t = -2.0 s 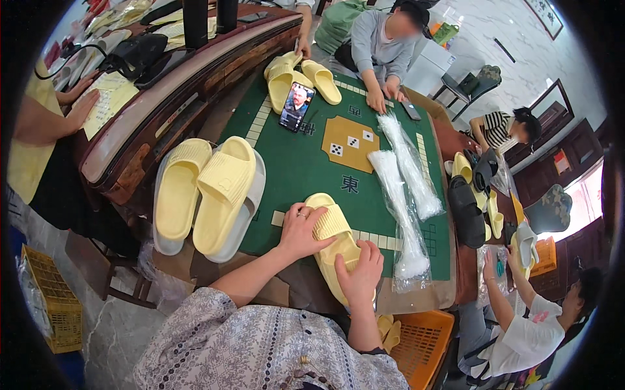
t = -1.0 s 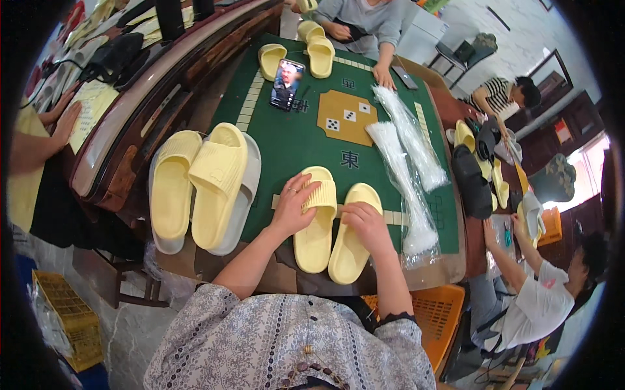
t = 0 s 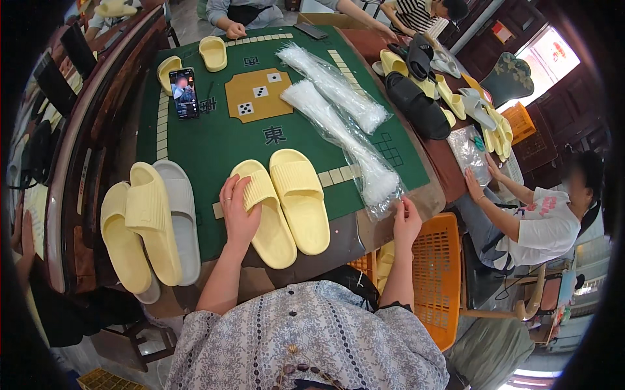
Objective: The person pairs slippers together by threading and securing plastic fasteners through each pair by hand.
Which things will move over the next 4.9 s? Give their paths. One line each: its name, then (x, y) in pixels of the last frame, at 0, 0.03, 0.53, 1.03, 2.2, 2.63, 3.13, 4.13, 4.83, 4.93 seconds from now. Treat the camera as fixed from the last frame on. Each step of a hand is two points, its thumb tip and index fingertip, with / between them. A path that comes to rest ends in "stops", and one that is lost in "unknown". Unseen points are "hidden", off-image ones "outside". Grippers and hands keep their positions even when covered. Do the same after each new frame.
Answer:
thin clear plastic fastener: hidden hidden (400, 192) hidden (278, 205) (269, 214) (296, 247) (293, 239) (359, 206) (358, 210)
right hand: (403, 203)/(403, 200) (403, 201)/(403, 197) (402, 192)/(400, 192) (489, 250)/(485, 242) (281, 202)/(283, 199) (285, 230)/(283, 233) (290, 242)/(296, 246) (293, 241)/(297, 239) (391, 206)/(388, 205) (391, 201)/(384, 199)

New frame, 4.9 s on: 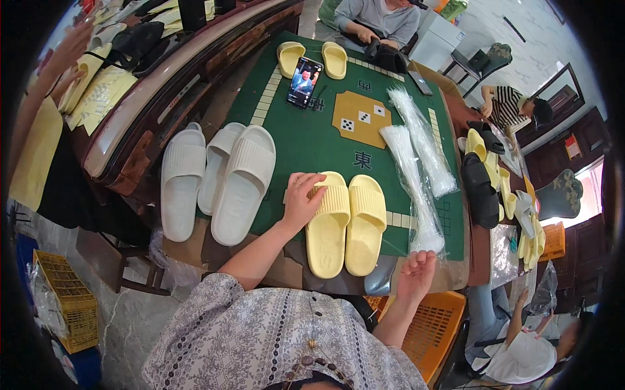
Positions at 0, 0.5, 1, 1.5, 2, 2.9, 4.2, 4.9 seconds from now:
thin clear plastic fastener: (404, 253) (359, 219) (365, 201) (367, 203) (367, 204) (359, 193) (354, 175) (354, 174)
left hand: (323, 189)/(322, 178) (343, 183)/(343, 181) (364, 191)/(362, 188) (365, 198)/(363, 196) (365, 198)/(364, 196) (355, 169)/(354, 169) (351, 171)/(353, 165) (353, 173)/(355, 163)
right hand: (434, 257)/(429, 254) (368, 235)/(367, 237) (359, 218)/(354, 224) (361, 222)/(355, 226) (361, 223)/(356, 222) (367, 228)/(371, 228) (356, 182)/(356, 179) (357, 183)/(357, 181)

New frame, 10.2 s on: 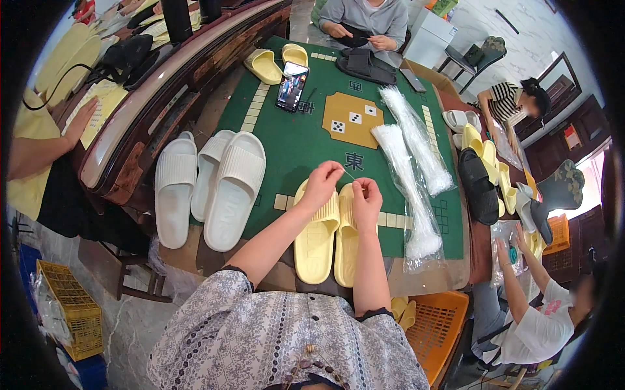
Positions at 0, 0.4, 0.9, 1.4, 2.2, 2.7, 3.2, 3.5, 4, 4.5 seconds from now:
yellow slipper: (315, 232) (315, 232) (315, 232) (315, 232) (315, 232) (315, 232) (315, 232) (314, 229) (299, 212) (181, 176)
yellow slipper: (348, 235) (348, 235) (348, 235) (348, 235) (348, 235) (348, 235) (348, 235) (349, 234) (332, 243) (233, 189)
thin clear plastic fastener: (350, 175) (349, 176) (347, 177) (349, 180) (349, 181) (354, 177) (362, 178) (362, 179) (362, 181) (230, 107)
left hand: (344, 173)/(343, 174) (342, 172)/(341, 172) (342, 173)/(343, 174) (345, 176)/(345, 177) (346, 177)/(345, 177) (346, 177)/(346, 174) (350, 236)/(346, 210) (349, 244)/(349, 210) (326, 226)/(336, 213) (206, 186)/(206, 164)
right hand: (354, 183)/(354, 182) (354, 182)/(355, 182) (351, 183)/(352, 182) (351, 183)/(352, 183) (352, 183)/(352, 183) (359, 182)/(359, 183) (372, 180)/(369, 180) (374, 179)/(372, 180) (371, 192)/(371, 192) (363, 192)/(364, 193)

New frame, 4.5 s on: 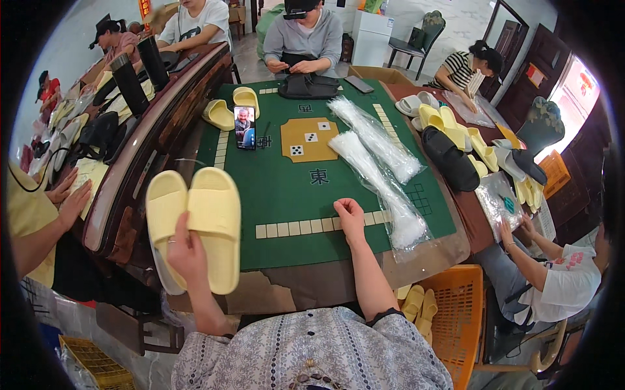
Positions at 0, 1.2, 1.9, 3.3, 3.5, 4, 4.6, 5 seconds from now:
yellow slipper: (168, 228) (166, 239) (165, 245) (165, 245) hidden hidden hidden hidden
yellow slipper: (214, 229) (206, 229) (198, 231) (198, 231) hidden hidden hidden hidden
black slipper: (445, 153) (444, 155) (339, 180) (294, 249) (291, 261) (295, 258) stops
black slipper: (459, 172) (456, 167) (367, 201) (355, 285) (370, 279) (323, 243) stops
left hand: (191, 232)/(185, 213) (200, 255)/(166, 235) (297, 241)/(274, 209) (295, 244)/(287, 217) (291, 249)/(293, 223) (299, 241)/(298, 221) stops
right hand: (336, 202)/(338, 203) (457, 175)/(458, 171) (388, 224)/(384, 217) (392, 264)/(391, 252) (414, 260)/(410, 252) (339, 230)/(333, 229) (424, 249)/(428, 246) (419, 243)/(421, 242)

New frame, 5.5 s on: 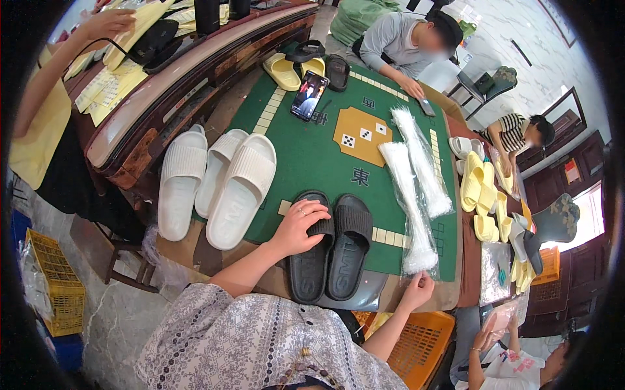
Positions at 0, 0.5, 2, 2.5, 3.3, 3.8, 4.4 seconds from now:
thin clear plastic fastener: (424, 272) (430, 277) (356, 239) (330, 239) (323, 267) (316, 234) (311, 236)
left hand: (320, 234)/(327, 217) (321, 236)/(327, 218) (323, 237)/(327, 216) (325, 240)/(326, 235) (314, 213)/(309, 201) stops
right hand: (421, 273)/(423, 273) (427, 275)/(425, 279) (356, 248)/(365, 237) (330, 240)/(343, 225) (324, 266)/(330, 271) (315, 236)/(320, 241) (307, 238)/(315, 244)

